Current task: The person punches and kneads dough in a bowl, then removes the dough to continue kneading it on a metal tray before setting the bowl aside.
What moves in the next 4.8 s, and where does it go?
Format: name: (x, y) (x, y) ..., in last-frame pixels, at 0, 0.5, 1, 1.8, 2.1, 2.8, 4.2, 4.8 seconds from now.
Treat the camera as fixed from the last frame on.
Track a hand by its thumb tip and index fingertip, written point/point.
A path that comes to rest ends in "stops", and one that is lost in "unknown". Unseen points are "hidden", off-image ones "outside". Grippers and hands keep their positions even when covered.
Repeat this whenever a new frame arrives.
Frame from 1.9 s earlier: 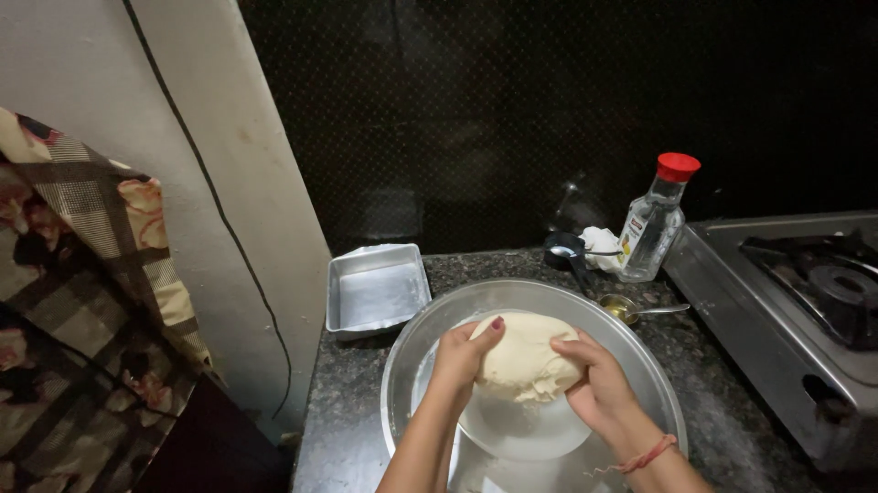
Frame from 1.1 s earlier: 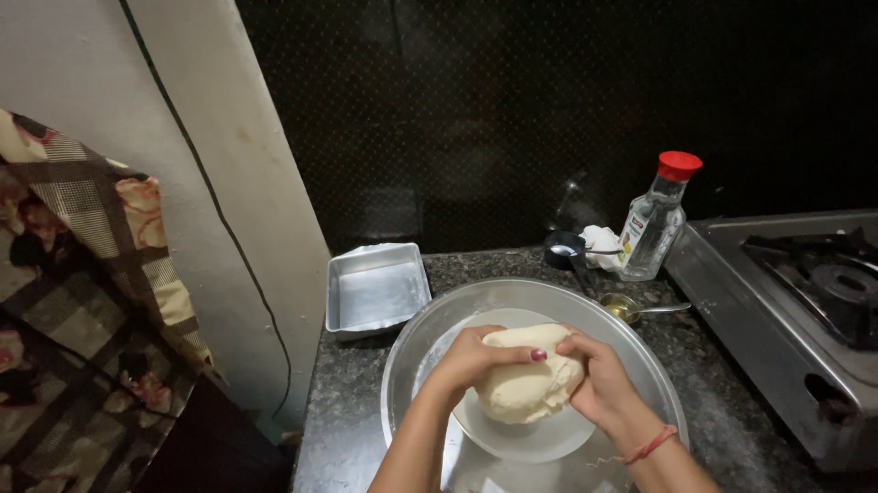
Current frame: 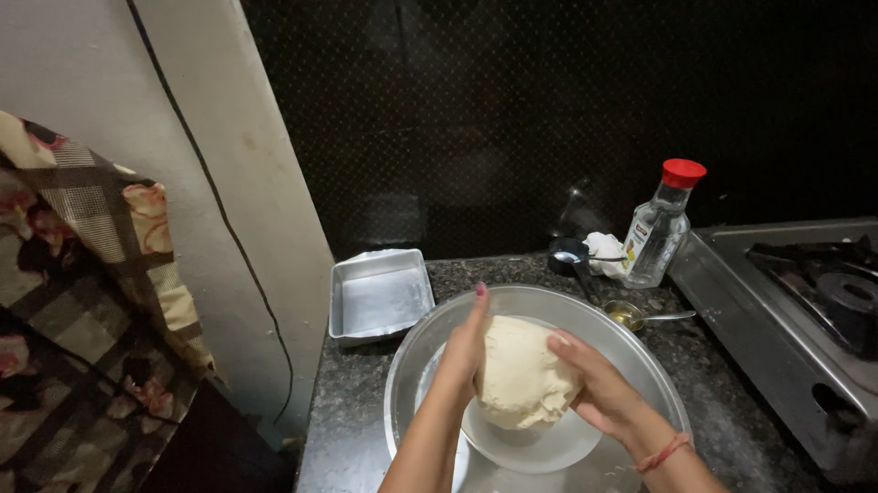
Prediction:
pale dough ball: (524, 373) (540, 358) (534, 359) (529, 354) (543, 351) (524, 368) stops
left hand: (486, 294)/(504, 330) (494, 299)/(500, 334) (506, 322)/(505, 341) (451, 310)/(478, 350) (541, 355)/(506, 317) (518, 319)/(513, 328) (516, 328)/(507, 330) (524, 342)/(517, 337)
right hand: (559, 335)/(535, 334) (555, 322)/(546, 321) (554, 322)/(534, 326) (573, 339)/(554, 324) (606, 306)/(551, 315) (523, 348)/(524, 337) (519, 363)/(523, 328) (563, 310)/(538, 339)

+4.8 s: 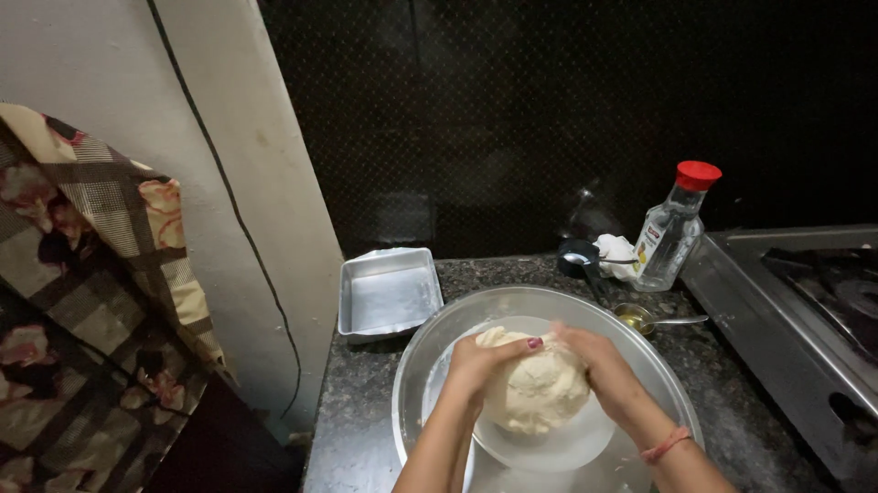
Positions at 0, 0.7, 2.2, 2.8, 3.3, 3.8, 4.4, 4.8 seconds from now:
pale dough ball: (536, 381) (536, 386) (542, 379) (546, 374) (550, 373) (550, 363) (538, 354) (538, 387)
left hand: (536, 348)/(528, 343) (489, 307)/(503, 336) (512, 379)/(527, 337) (514, 383)/(530, 334) (538, 365)/(530, 335) (524, 324)/(534, 345) (515, 320)/(516, 318) (528, 327)/(521, 353)
right hand: (576, 316)/(549, 345) (575, 312)/(545, 347) (574, 328)/(551, 338) (588, 319)/(557, 331) (565, 331)/(551, 337) (584, 326)/(565, 321) (590, 341)/(572, 335) (529, 374)/(524, 315)

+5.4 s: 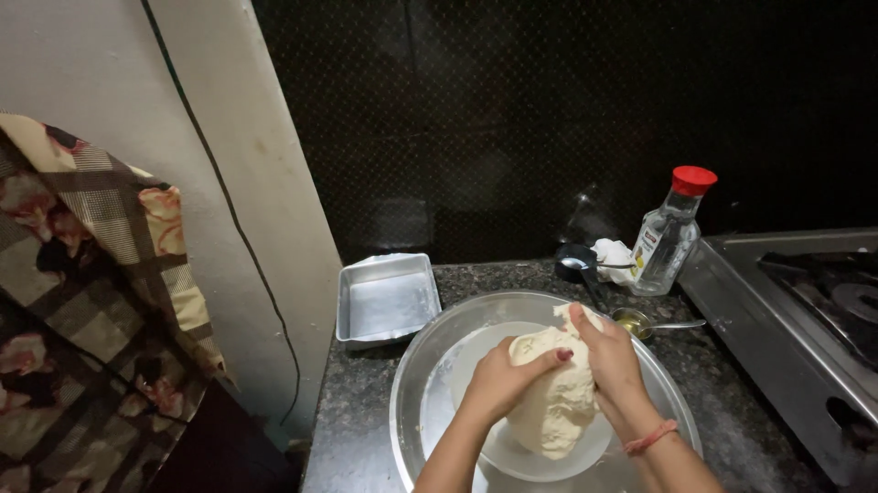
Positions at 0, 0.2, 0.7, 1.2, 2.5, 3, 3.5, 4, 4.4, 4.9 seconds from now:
pale dough ball: (556, 388) (552, 373) (533, 382) (522, 359) (520, 354) (530, 371) (530, 363) (535, 374) (541, 361) (534, 369)
left hand: (555, 347)/(536, 357) (547, 340)/(532, 341) (507, 313)/(494, 354) (504, 322)/(510, 331) (515, 330)/(514, 315) (525, 334)/(509, 326) (508, 326)/(508, 341) (480, 314)/(492, 364) (524, 346)/(524, 329) (518, 353)/(521, 343)
right hand: (578, 306)/(561, 320) (576, 318)/(559, 323) (532, 358)/(535, 336) (574, 334)/(547, 310) (525, 358)/(522, 330) (531, 348)/(526, 335) (514, 352)/(549, 309) (548, 334)/(535, 324) (578, 315)/(548, 313) (528, 367)/(542, 317)

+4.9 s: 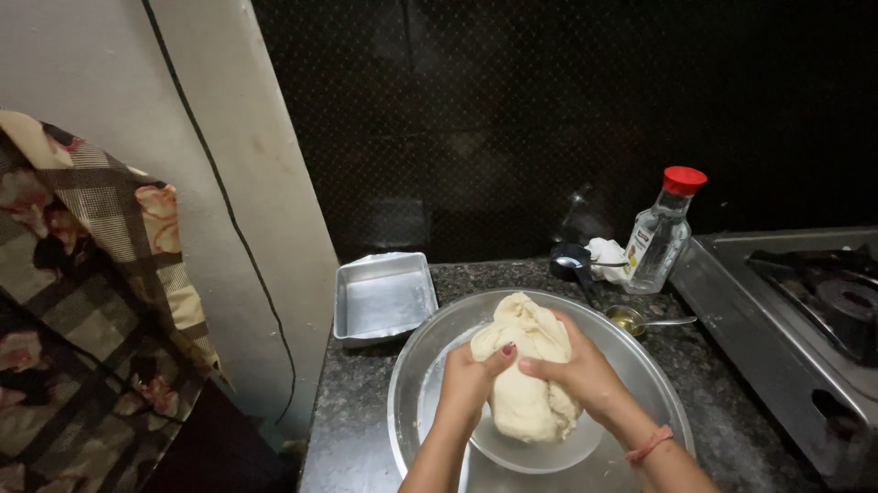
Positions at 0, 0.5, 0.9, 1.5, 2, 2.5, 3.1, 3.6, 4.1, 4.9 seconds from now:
pale dough ball: (528, 367) (537, 364) (533, 358) (541, 364) (541, 359) (535, 364) (530, 361) (536, 363) (544, 351) (539, 362)
left hand: (512, 351)/(515, 341) (482, 319)/(515, 331) (525, 375)/(526, 331) (502, 386)/(518, 334) (523, 363)/(522, 328) (537, 341)/(527, 335) (521, 331)/(521, 326) (502, 317)/(511, 306) (526, 348)/(524, 365) (506, 344)/(504, 360)
right hand: (522, 365)/(535, 315) (561, 335)/(537, 327) (548, 354)/(548, 318) (578, 372)/(553, 339) (570, 355)/(557, 330) (534, 358)/(545, 330) (533, 365)/(534, 332) (574, 324)/(544, 326) (591, 317)/(553, 314) (538, 356)/(555, 321)

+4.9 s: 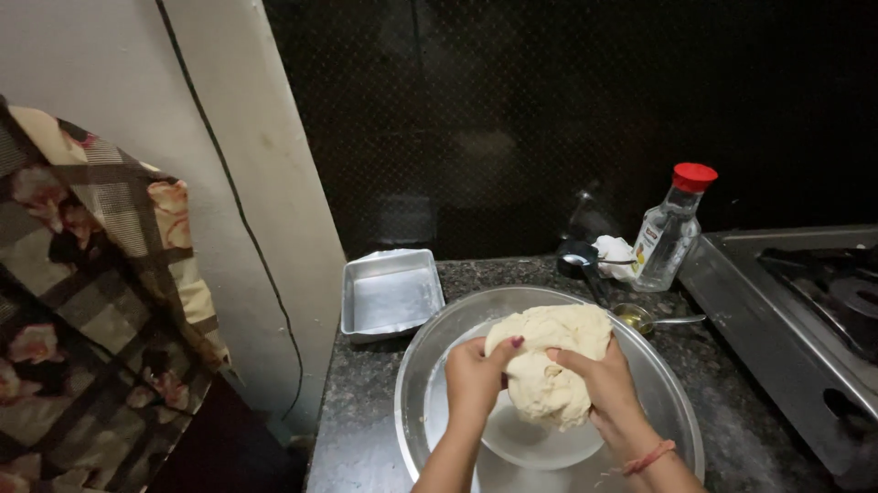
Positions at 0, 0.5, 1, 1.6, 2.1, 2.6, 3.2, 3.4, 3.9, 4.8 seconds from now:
pale dough ball: (550, 360) (567, 345) (560, 359) (552, 354) (554, 361) (567, 354) (552, 346) (554, 348) (561, 355) (555, 351)
left hand: (518, 341)/(515, 357) (531, 338)/(534, 359) (520, 343)/(527, 344) (464, 321)/(494, 331) (535, 361)/(512, 332) (504, 359)/(507, 332) (539, 369)/(531, 356) (534, 372)/(530, 355) (494, 342)/(518, 348) (529, 342)/(523, 322)
right hand: (550, 353)/(567, 319) (579, 334)/(578, 314) (580, 343)/(575, 324) (581, 339)/(580, 324) (554, 359)/(573, 330) (603, 353)/(594, 329) (558, 349)/(577, 321) (540, 358)/(583, 328) (584, 345)/(582, 330) (612, 326)/(561, 318)

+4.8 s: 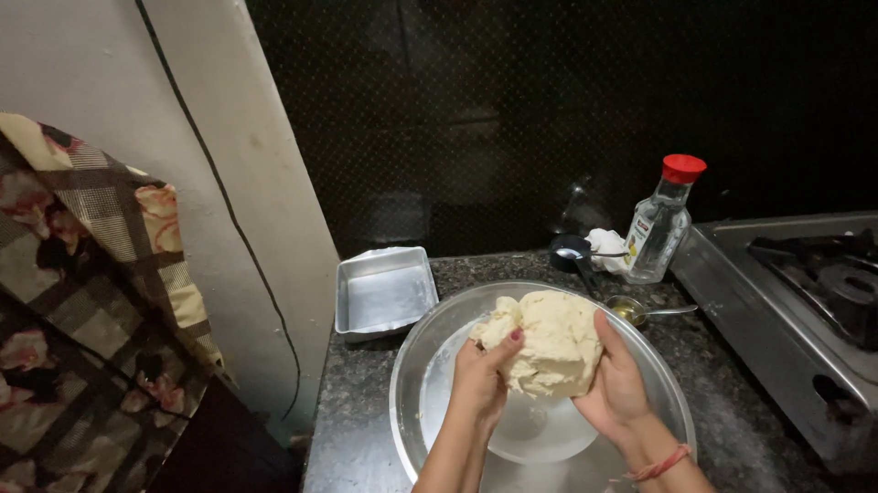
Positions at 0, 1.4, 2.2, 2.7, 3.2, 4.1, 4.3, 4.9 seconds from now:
pale dough ball: (546, 342) (543, 381) (513, 339) (520, 347) (493, 350) (507, 344) (518, 335) (513, 328)
left hand: (520, 335)/(514, 316) (482, 316)/(503, 315) (498, 303)/(503, 311) (497, 304)/(516, 315) (445, 309)/(475, 313) (459, 312)/(486, 311) (465, 308)/(478, 326) (450, 349)/(451, 320)
right hand: (601, 315)/(552, 310) (548, 328)/(525, 336) (576, 312)/(556, 322) (555, 312)/(534, 312) (557, 319)/(542, 321) (495, 357)/(515, 327) (520, 345)/(519, 335) (519, 334)/(514, 320)

